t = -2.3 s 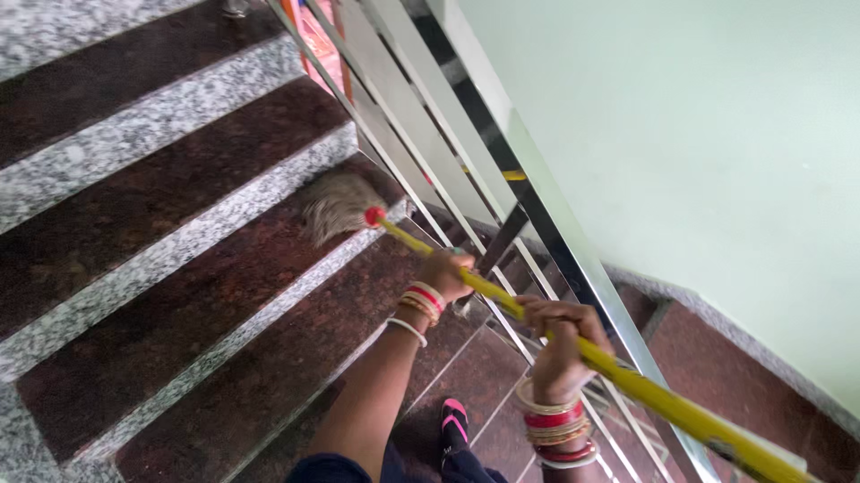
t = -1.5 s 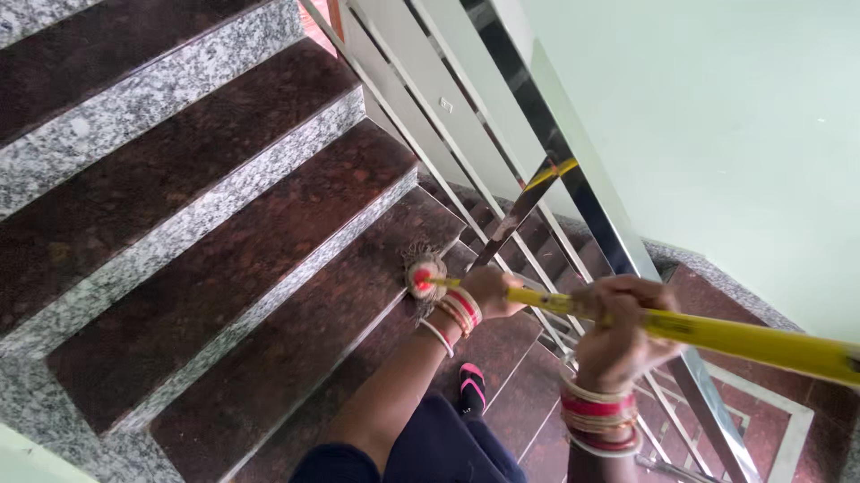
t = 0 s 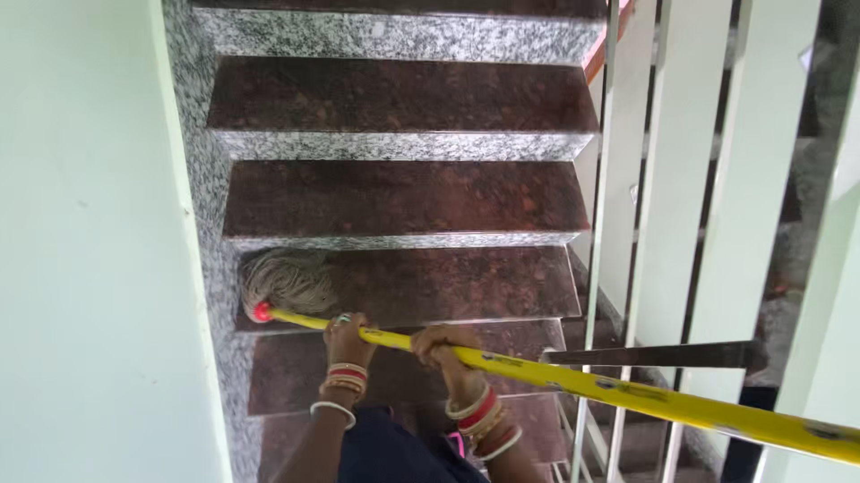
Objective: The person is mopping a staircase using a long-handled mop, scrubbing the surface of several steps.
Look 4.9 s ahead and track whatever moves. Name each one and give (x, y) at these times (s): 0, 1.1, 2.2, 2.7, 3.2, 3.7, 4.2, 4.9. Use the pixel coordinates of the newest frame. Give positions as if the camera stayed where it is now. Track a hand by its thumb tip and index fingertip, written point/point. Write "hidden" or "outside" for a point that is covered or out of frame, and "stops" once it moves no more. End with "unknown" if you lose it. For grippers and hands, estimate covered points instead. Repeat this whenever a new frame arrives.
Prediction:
yellow-handled string mop: (396, 341) (566, 435) outside outside outside outside outside outside
left hand: (373, 321)/(363, 321) (560, 416)/(558, 405) (350, 444)/(343, 445) (449, 442)/(444, 443) (594, 473)/(591, 466) outside (379, 472)/(373, 461) (489, 482)/(484, 474)
right hand: (434, 349)/(424, 350) outside outside outside outside outside outside outside

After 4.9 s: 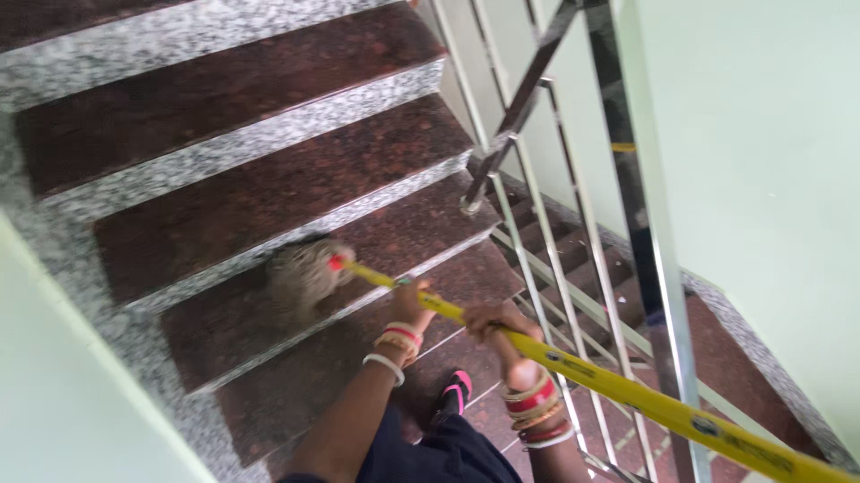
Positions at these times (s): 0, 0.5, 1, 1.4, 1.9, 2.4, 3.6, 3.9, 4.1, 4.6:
yellow-handled string mop: (451, 311) (549, 309) (412, 336) (321, 376) (478, 299) (598, 294) (452, 454) outside outside (439, 451)
left hand: (437, 294)/(430, 291) (526, 293)/(523, 291) (383, 341)/(380, 330) (312, 368)/(301, 376) (464, 286)/(457, 279) (568, 287)/(563, 283) (432, 404)/(421, 398) (368, 451)/(357, 454) (341, 482)/outside (413, 415)/(405, 414)
right hand: (496, 334)/(479, 331) (597, 332)/(583, 324) (466, 331)/(451, 330) (356, 372)/(342, 377) (528, 311)/(514, 305) (663, 307)/(650, 297) outside outside outside outside

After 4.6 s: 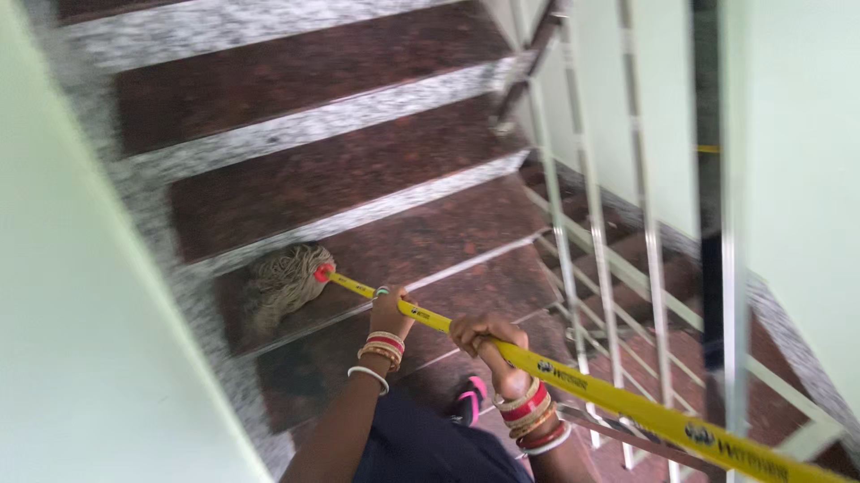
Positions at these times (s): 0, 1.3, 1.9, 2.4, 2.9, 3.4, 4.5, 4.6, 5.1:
yellow-handled string mop: (437, 321) (493, 321) (390, 333) (559, 290) (629, 312) (546, 334) (482, 335) (507, 324) (621, 318)
left hand: (413, 304)/(405, 301) (452, 312)/(450, 304) (360, 328)/(350, 328) (521, 275)/(515, 274) (592, 291)/(586, 284) (505, 315)/(498, 309) (455, 308)/(444, 299) (486, 295)/(477, 285) (609, 292)/(612, 258)
right hand: (480, 344)/(470, 345) (555, 337)/(543, 331) (435, 327)/(431, 321) (624, 308)/(620, 298) (689, 345)/(681, 330) (619, 358)/(611, 354) (548, 363)/(532, 363) (564, 361)/(554, 358) (665, 353)/(662, 349)

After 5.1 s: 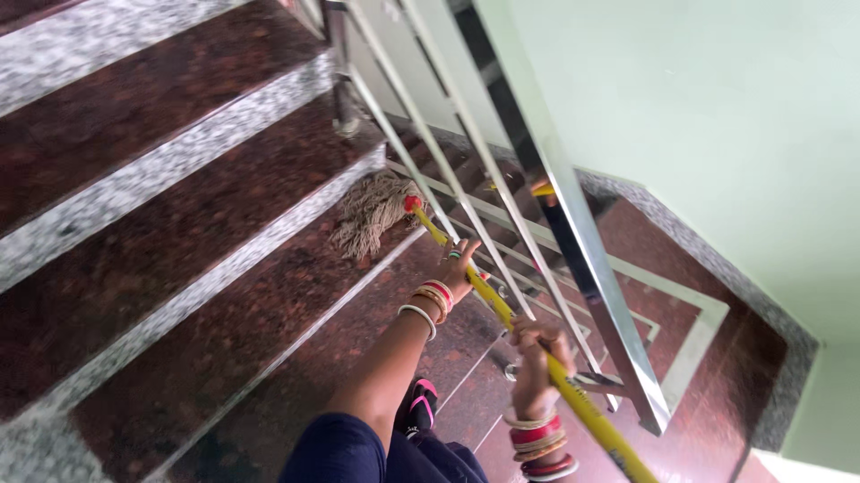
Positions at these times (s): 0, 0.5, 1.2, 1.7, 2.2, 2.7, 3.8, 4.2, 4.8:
yellow-handled string mop: (497, 305) (495, 319) (395, 423) outside (323, 470) (382, 439) (577, 411) (516, 442) outside
left hand: (488, 272)/(481, 237) (485, 290)/(468, 278) (360, 393)/(354, 388) outside (318, 456)/(314, 457) (349, 424)/(341, 428) (538, 375)/(535, 369) (468, 409)/(465, 401) outside
right hand: (532, 338)/(527, 337) (525, 348)/(516, 346) (443, 469)/(429, 473) outside (327, 470)/(322, 472) (425, 430)/(413, 431) (642, 465)/(635, 458) (584, 481)/(573, 478) outside

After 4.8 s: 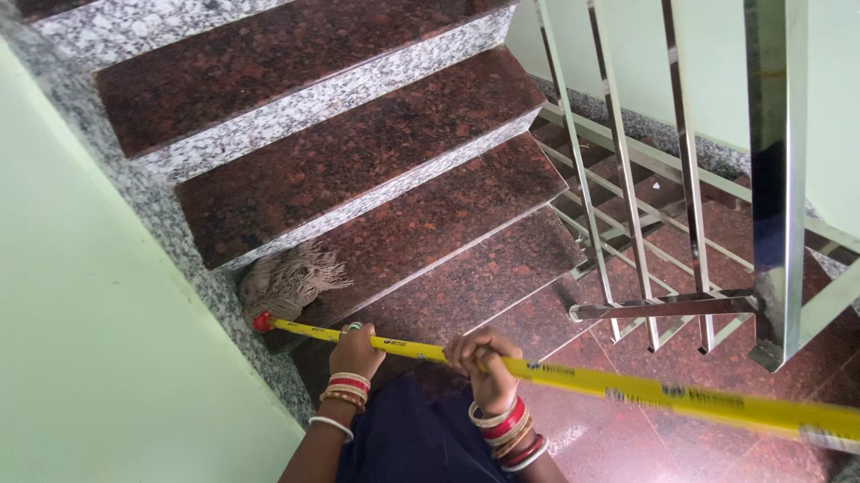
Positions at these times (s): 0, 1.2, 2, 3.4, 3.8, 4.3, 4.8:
yellow-handled string mop: (430, 352) (650, 300) (548, 345) (599, 320) (707, 305) (684, 352) (667, 402)
left hand: (380, 344)/(371, 342) (606, 268)/(600, 262) (503, 311)/(494, 308) (539, 292)/(530, 296) (646, 279)/(634, 279) (646, 332)/(644, 330) (632, 364)/(630, 361)
right hand: (485, 354)/(472, 353) (722, 334)/(715, 326) (632, 390)/(617, 380) (702, 339)/(689, 339) (828, 337)/(816, 331) (760, 375)/(757, 371) (735, 459)/(731, 453)

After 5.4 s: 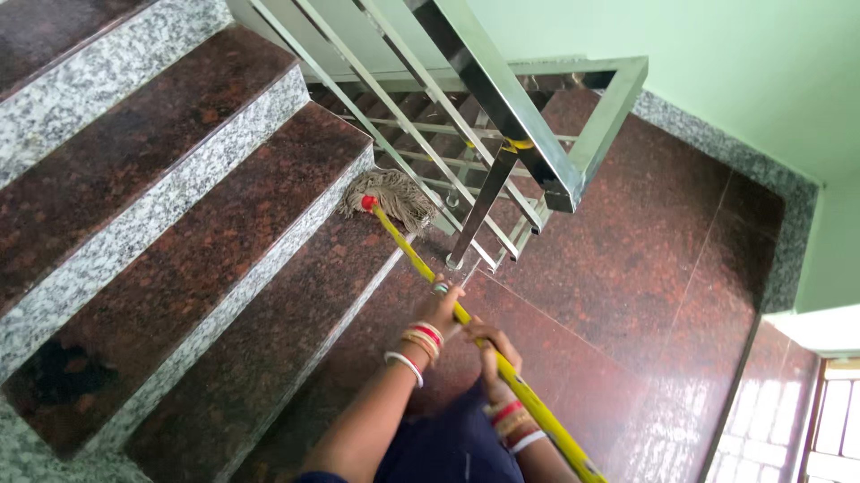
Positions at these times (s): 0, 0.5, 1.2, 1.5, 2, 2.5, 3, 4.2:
yellow-handled string mop: (461, 315) (517, 293) (535, 239) (536, 255) (510, 261) (493, 280) (467, 320) (461, 288)
left hand: (467, 312)/(463, 291) (503, 279)/(493, 283) (534, 223)/(518, 245) (557, 253)/(527, 259) (499, 255)/(488, 253) (479, 270)/(475, 266) (448, 312)/(441, 303) (430, 279)/(426, 280)
right hand: (490, 341)/(475, 336) (552, 319)/(543, 313) (551, 245)/(543, 248) (557, 270)/(551, 271) (538, 274)/(533, 273) (520, 302)/(512, 302) (505, 341)/(497, 340) (503, 302)/(496, 300)

